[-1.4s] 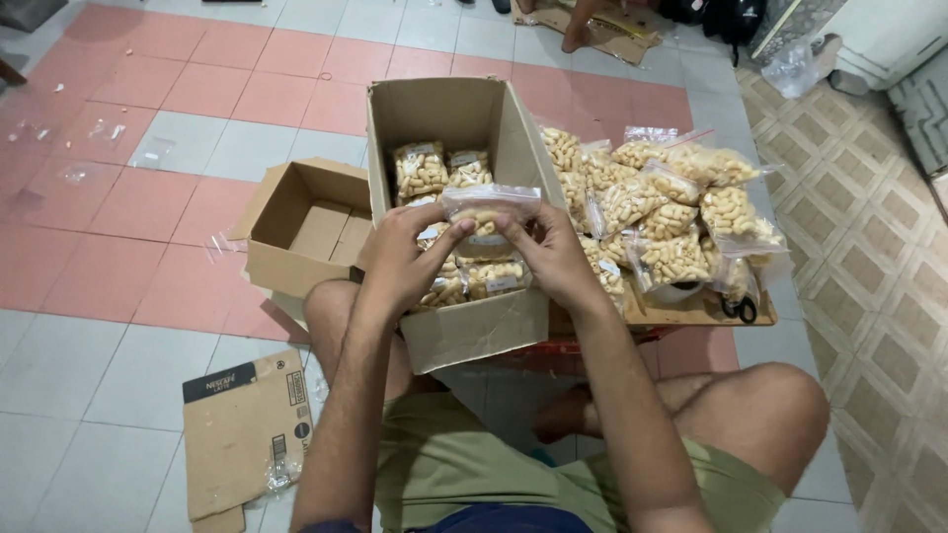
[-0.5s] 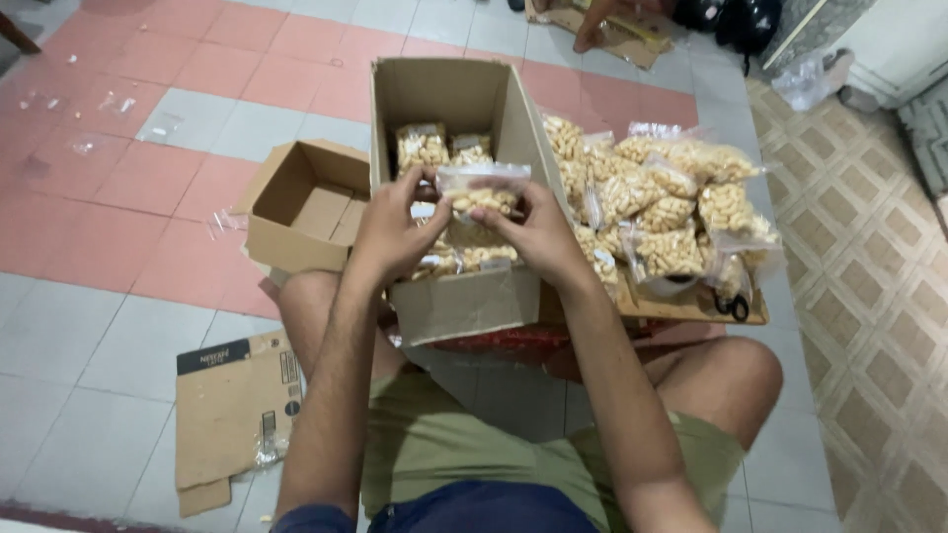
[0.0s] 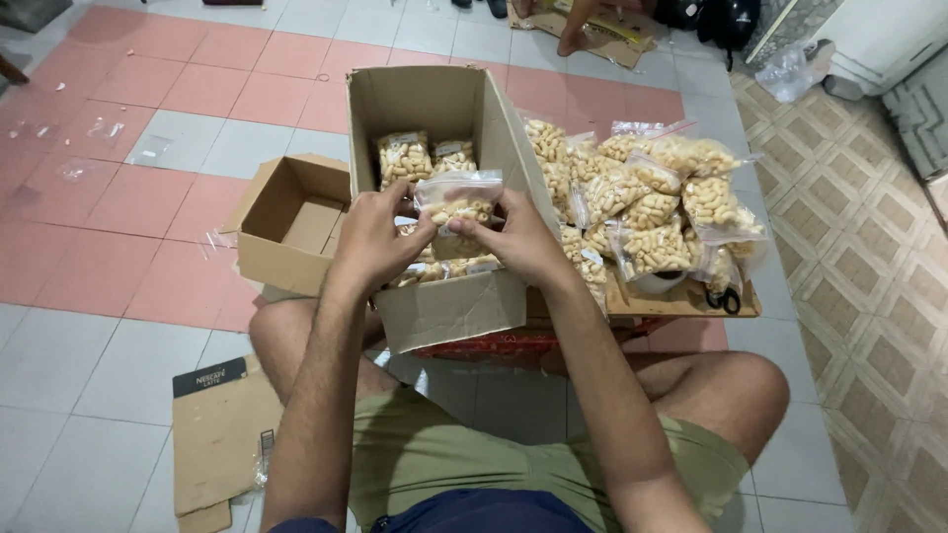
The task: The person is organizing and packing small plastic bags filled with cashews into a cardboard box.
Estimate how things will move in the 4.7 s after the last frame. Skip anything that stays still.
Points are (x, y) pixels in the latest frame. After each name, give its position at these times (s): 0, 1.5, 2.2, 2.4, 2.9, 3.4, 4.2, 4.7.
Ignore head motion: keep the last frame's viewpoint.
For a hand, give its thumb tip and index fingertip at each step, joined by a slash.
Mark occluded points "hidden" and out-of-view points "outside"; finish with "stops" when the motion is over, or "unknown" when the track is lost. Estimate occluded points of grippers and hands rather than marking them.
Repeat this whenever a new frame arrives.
left hand: (431, 222)/(417, 209) (432, 216)/(424, 207) (427, 198)/(424, 192) (432, 203)/(426, 195) (426, 201)/(424, 197) (427, 208)/(422, 200) stops
right hand: (446, 222)/(451, 189) (448, 220)/(447, 186) (443, 212)/(443, 177) (449, 205)/(446, 175) (450, 191)/(442, 184) (450, 188)/(439, 176) (459, 189)/(446, 177) (459, 189)/(446, 179)

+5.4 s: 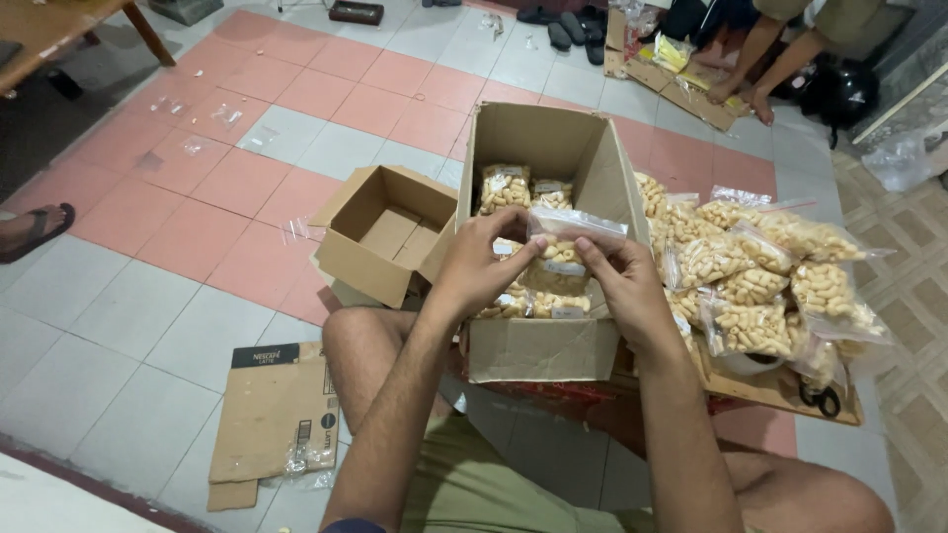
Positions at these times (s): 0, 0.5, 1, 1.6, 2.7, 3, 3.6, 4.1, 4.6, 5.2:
clear zip bag of cashews: (567, 247) (567, 249) (566, 249) (566, 249) (566, 248) (567, 250) (565, 250) (559, 249) (552, 254) (584, 218)
left hand: (545, 245)/(540, 236) (543, 243)/(541, 235) (545, 242)/(539, 238) (543, 240)/(539, 235) (543, 234)/(541, 233) (543, 234)/(543, 233) (545, 238)/(540, 234) (540, 234)/(532, 237) (530, 227)/(520, 231) (537, 238)/(533, 194)
right hand: (569, 235)/(558, 222) (571, 237)/(560, 221) (571, 236)/(558, 223) (572, 232)/(557, 219) (574, 232)/(560, 219) (571, 232)/(555, 222) (578, 234)/(562, 223) (570, 250)/(586, 201) (542, 295)/(561, 213) (583, 238)/(602, 209)

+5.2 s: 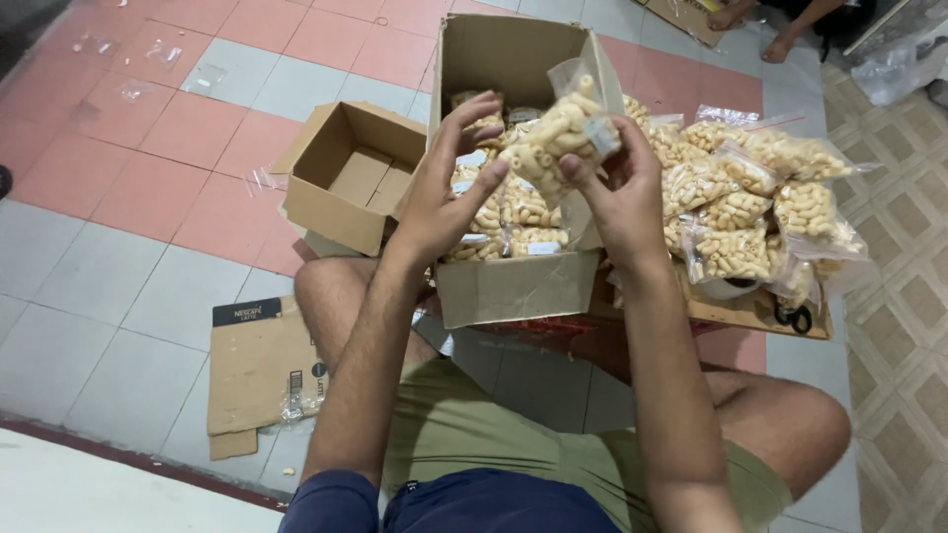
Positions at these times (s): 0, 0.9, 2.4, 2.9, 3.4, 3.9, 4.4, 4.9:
clear zip bag of cashews: (560, 136) (484, 108) (483, 147) (470, 146) stops
left hand: (507, 160)/(501, 109) (476, 132)/(451, 86) (466, 136)/(462, 114) (473, 136)/(476, 122) (483, 138)/(485, 130) (472, 137)/(475, 131) stops
right hand: (558, 158)/(579, 125) (490, 150)/(488, 68) (498, 152)/(481, 110) (558, 173)/(546, 156) (607, 169)/(585, 162) (711, 230)/(705, 217) (688, 284)/(716, 233) (754, 253)/(749, 225)

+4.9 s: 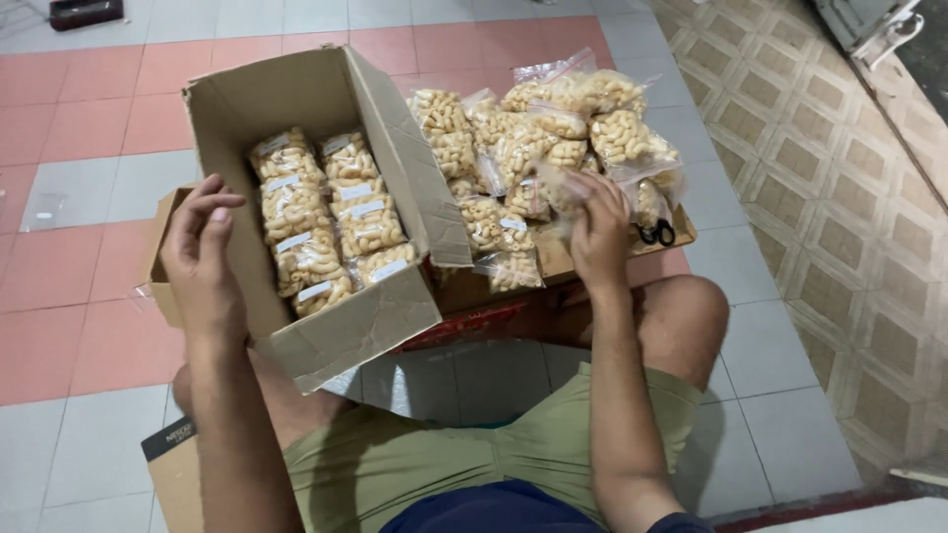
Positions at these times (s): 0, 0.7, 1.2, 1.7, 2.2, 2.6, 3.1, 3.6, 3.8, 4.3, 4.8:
clear zip bag of cashews: (573, 192) (301, 190) (316, 183) (333, 181) (327, 199) stops
left hand: (222, 212)/(236, 204) (290, 219)/(294, 223) (294, 214)/(286, 222) (298, 211)/(286, 198) (298, 218)/(286, 227) (297, 214)/(287, 224) (297, 215)/(290, 215) (298, 213)/(292, 220) (300, 218)/(291, 224) (296, 217)/(291, 215) (298, 218)/(294, 211)
right hand: (582, 203)/(565, 180) (307, 159)/(288, 161) (305, 184)/(299, 169) (330, 178)/(323, 170) (313, 196)/(317, 198) (316, 195)/(322, 196) (308, 193)/(313, 193) (323, 197)/(316, 181) (323, 195)/(314, 182) (333, 191)/(323, 180) (332, 186)/(322, 184)

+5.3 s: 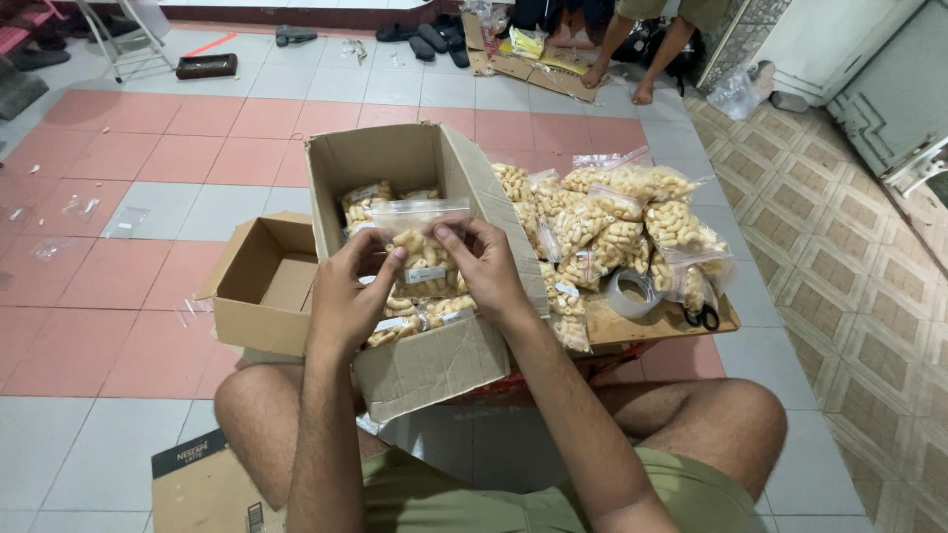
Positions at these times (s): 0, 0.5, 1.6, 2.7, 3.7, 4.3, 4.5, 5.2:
clear zip bag of cashews: (422, 244) (422, 244) (422, 245) (408, 242) (397, 254) (396, 253) (399, 252) (398, 232)
left hand: (405, 252)/(400, 248) (405, 252)/(401, 247) (405, 251)/(398, 253) (391, 238)/(388, 240) (366, 240)/(369, 239) (381, 244)/(349, 220) (401, 263)/(371, 210) (392, 255)/(360, 213)
right hand: (435, 228)/(426, 226) (434, 228)/(426, 227) (435, 228)/(423, 226) (418, 250)/(461, 194) (386, 314)/(397, 211) (387, 284)/(396, 238) (395, 282)/(405, 235) (403, 268)/(388, 206)

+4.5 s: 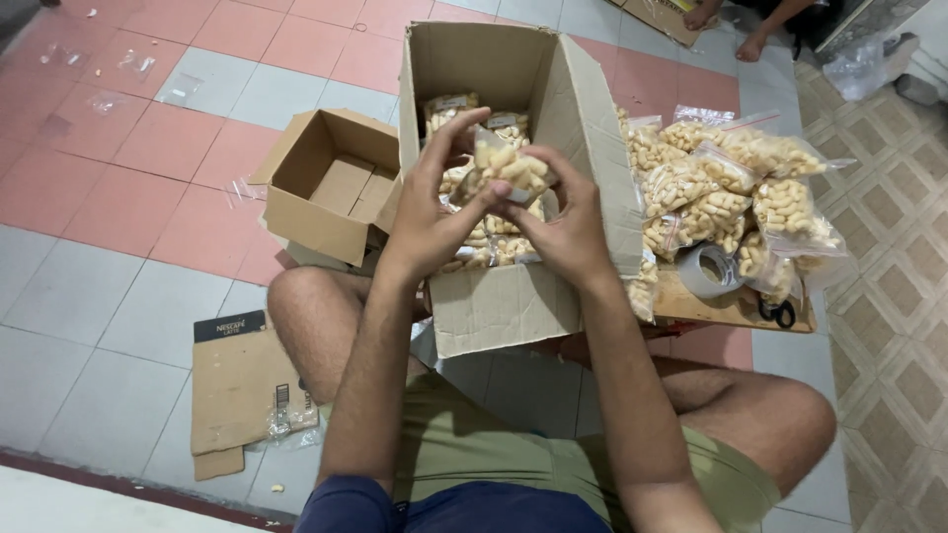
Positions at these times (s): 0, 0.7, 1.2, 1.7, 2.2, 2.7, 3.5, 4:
clear zip bag of cashews: (507, 172) (509, 148) (503, 121) (509, 129) (517, 126) stops
left hand: (508, 184)/(487, 115) (498, 173)/(472, 117) (463, 154)/(447, 98) (471, 159)/(473, 124) (473, 162)/(480, 129) (480, 161)/(491, 145) stops
right hand: (488, 205)/(510, 154) (498, 191)/(507, 114) (525, 143)/(501, 85) (523, 151)/(524, 125) (513, 208)/(506, 171) (516, 218)/(518, 220) (524, 212)/(524, 211) (526, 211)/(522, 209)

